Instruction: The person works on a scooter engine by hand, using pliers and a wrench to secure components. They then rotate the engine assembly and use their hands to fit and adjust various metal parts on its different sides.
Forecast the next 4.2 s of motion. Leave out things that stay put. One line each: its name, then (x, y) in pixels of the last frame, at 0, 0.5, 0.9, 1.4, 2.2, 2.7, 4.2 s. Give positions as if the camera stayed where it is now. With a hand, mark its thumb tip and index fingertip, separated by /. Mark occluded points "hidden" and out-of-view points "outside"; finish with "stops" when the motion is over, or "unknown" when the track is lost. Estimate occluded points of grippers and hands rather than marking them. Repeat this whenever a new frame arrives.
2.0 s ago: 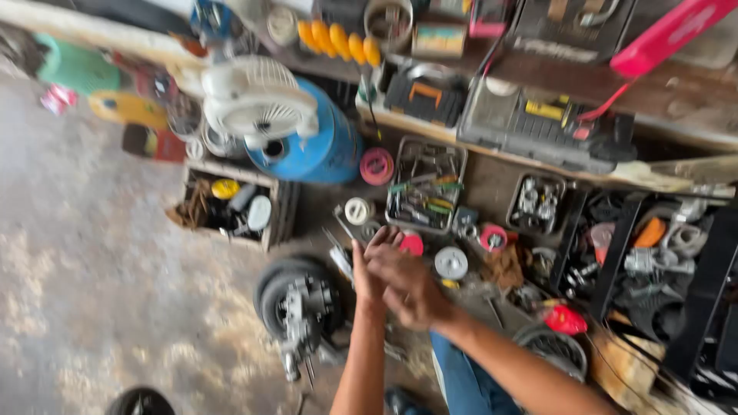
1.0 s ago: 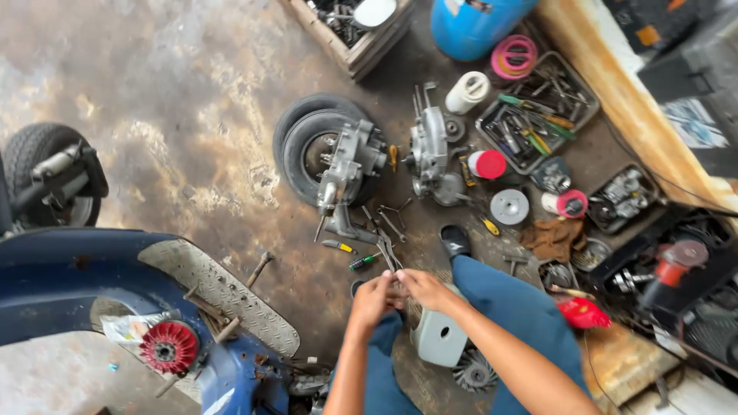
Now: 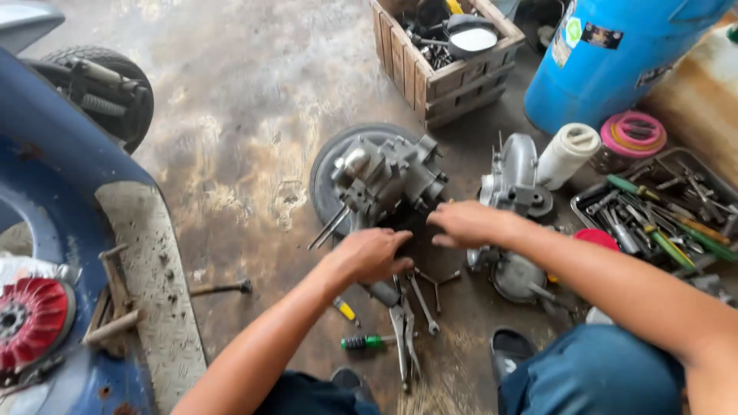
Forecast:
grey metal scooter engine assembly: (386, 179) (386, 179) (386, 179) (376, 171) stops
left hand: (409, 262)/(407, 229) (357, 263)/(345, 239) (349, 216)/(316, 185) (364, 228)/(336, 183) (359, 235)/(335, 185) (358, 235)/(335, 184) (350, 232)/(334, 187)
right hand: (436, 243)/(432, 224) (420, 234)/(416, 209) (384, 207)/(385, 174) (372, 199)/(379, 161) (372, 202)/(378, 163) (372, 198)/(388, 155) (376, 167)/(382, 155)

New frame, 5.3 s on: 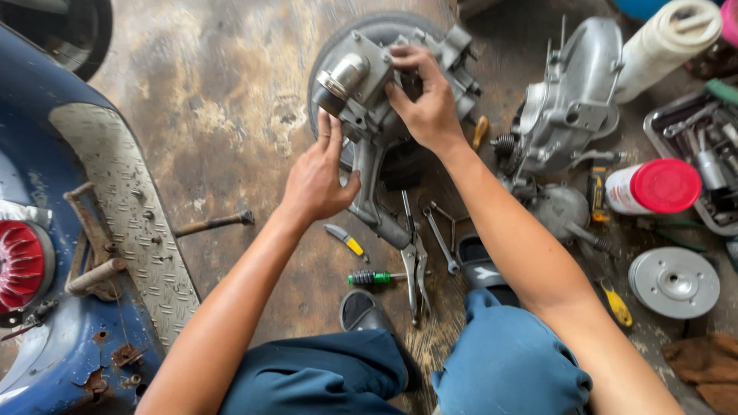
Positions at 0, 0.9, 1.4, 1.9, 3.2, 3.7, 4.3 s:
left hand: (354, 174)/(328, 112) (385, 87)/(350, 65) (387, 91)/(349, 68) (383, 95)/(354, 70) (388, 96)/(356, 72) (366, 123)/(352, 78) (366, 134)/(353, 80)
right hand: (387, 86)/(394, 66) (392, 89)/(397, 58) (391, 89)/(396, 61) (392, 92)/(395, 64) (395, 97)/(399, 68) (370, 116)/(390, 55) (389, 86)/(387, 63)

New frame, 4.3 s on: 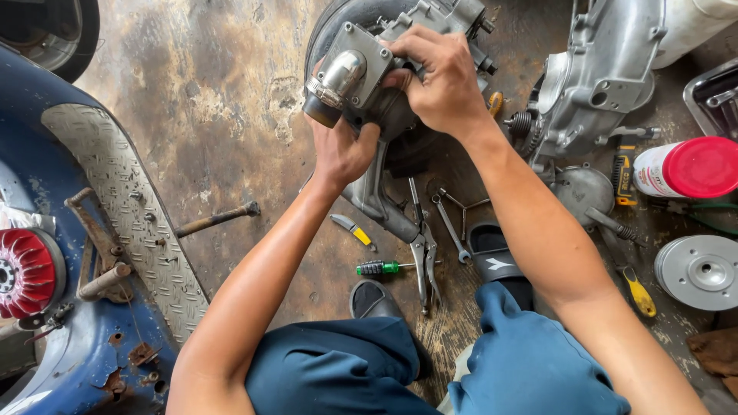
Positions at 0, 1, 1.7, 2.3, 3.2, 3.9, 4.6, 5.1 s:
grey metal scooter engine assembly: (392, 76) (388, 77) (390, 75) (392, 74) (391, 75) (391, 73) (404, 91) (406, 90)
left hand: (367, 128)/(349, 69) (366, 122)/(357, 70) (368, 120)/(354, 66) (370, 122)/(354, 65) (372, 121)/(355, 70) (373, 121)/(352, 75) (381, 134)/(341, 85) (366, 160)/(353, 109)
right hand: (388, 76)/(384, 51) (388, 75)/(385, 48) (386, 77)/(388, 51) (386, 81)/(392, 51) (387, 79)/(391, 54) (384, 85)/(392, 56) (452, 160)/(447, 138) (443, 242)/(459, 233)

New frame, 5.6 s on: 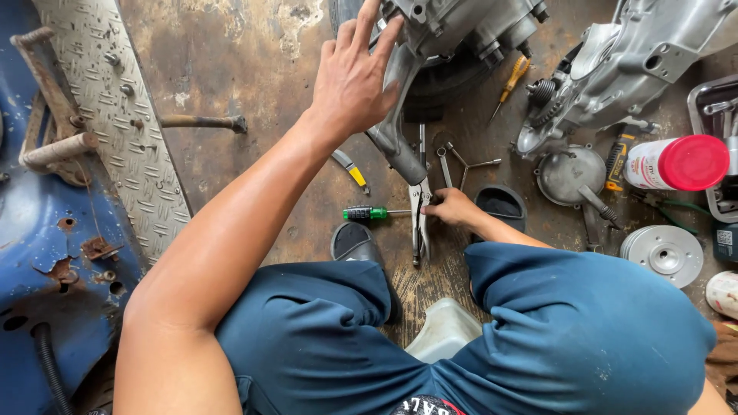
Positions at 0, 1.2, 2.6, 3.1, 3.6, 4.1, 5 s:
grey metal scooter engine assembly: (450, 21) outside stops
silver locking pliers: (420, 219) (456, 149) (289, 182) (302, 172) (289, 151) stops
yellow and grey utility knife: (353, 171) (353, 171) (353, 171) (353, 171) (353, 171) (353, 171) (288, 142)
green-handled screwdriver: (372, 213) (372, 213) (372, 213) (372, 213) (372, 213) (371, 209) (349, 155)
left hand: (390, 86)/(395, 18) (435, 188)/(424, 128) (298, 180)/(310, 176) (310, 164)/(316, 155) (314, 163)/(286, 157) (319, 163)/(290, 152) (302, 150)/(287, 152)
right hand: (422, 210)/(433, 203) (476, 141)/(474, 122) (329, 203)/(314, 180) (353, 199)/(343, 163) (371, 191)/(373, 176) (390, 203)/(386, 188) (353, 173)/(363, 162)

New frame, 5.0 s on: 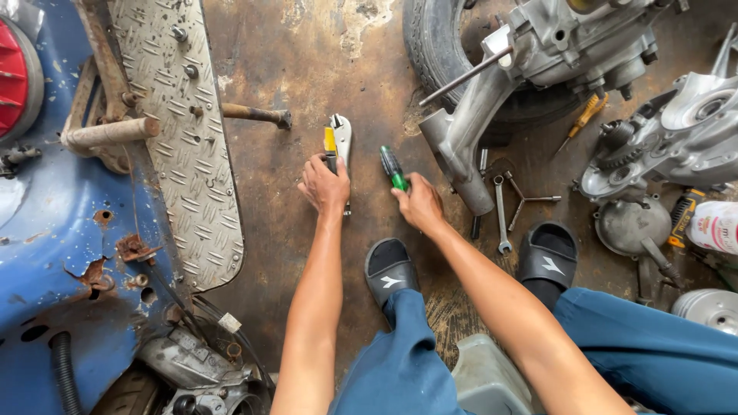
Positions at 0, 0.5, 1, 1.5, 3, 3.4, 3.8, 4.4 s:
yellow and grey utility knife: (330, 150) (348, 151) (347, 144) stops
green-handled screwdriver: (397, 175) (370, 151) stops
silver combination wrench: (502, 214) (502, 214) (504, 204) (502, 202) (542, 173) (403, 191) (388, 160) (391, 154)
Y-shaped socket wrench: (524, 199) (524, 199) (524, 199) (521, 211) (565, 173) (477, 162) (415, 155) (439, 152)
left hand: (340, 159)/(322, 157) (356, 163)/(336, 159) (403, 187)/(395, 178) (442, 211)/(436, 207) (523, 63)/(523, 39) (342, 47)/(346, 37) (331, 37)/(336, 32) (447, 58)/(441, 51)
right hand: (392, 192)/(403, 181) (384, 190)/(390, 165) (485, 218)/(494, 220) (491, 214)/(515, 200) (518, 164)/(527, 149) (380, 190)/(383, 171) (379, 161)/(380, 157) (394, 175)/(392, 163)

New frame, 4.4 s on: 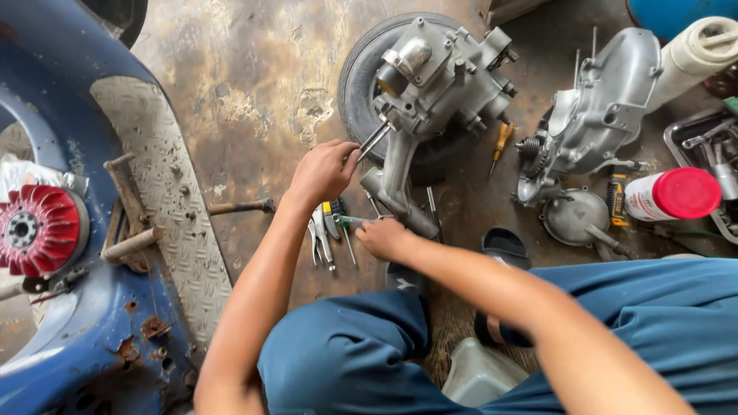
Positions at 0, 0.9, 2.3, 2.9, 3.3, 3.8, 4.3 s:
grey metal scooter engine assembly: (438, 90) (435, 86) (422, 98) (426, 99) (428, 91) (424, 95) (419, 94)
left hand: (358, 155)/(357, 149) (409, 142)/(378, 85) (363, 101)/(373, 111) (364, 109)/(369, 104) (414, 110)/(366, 80) (413, 100)/(383, 79) (408, 107)/(365, 96)
right hand: (370, 237)/(367, 227) (459, 82)/(467, 25) (418, 107)/(393, 70) (423, 110)/(394, 68) (428, 111)/(402, 64) (426, 112)/(419, 21) (428, 110)/(420, 30)

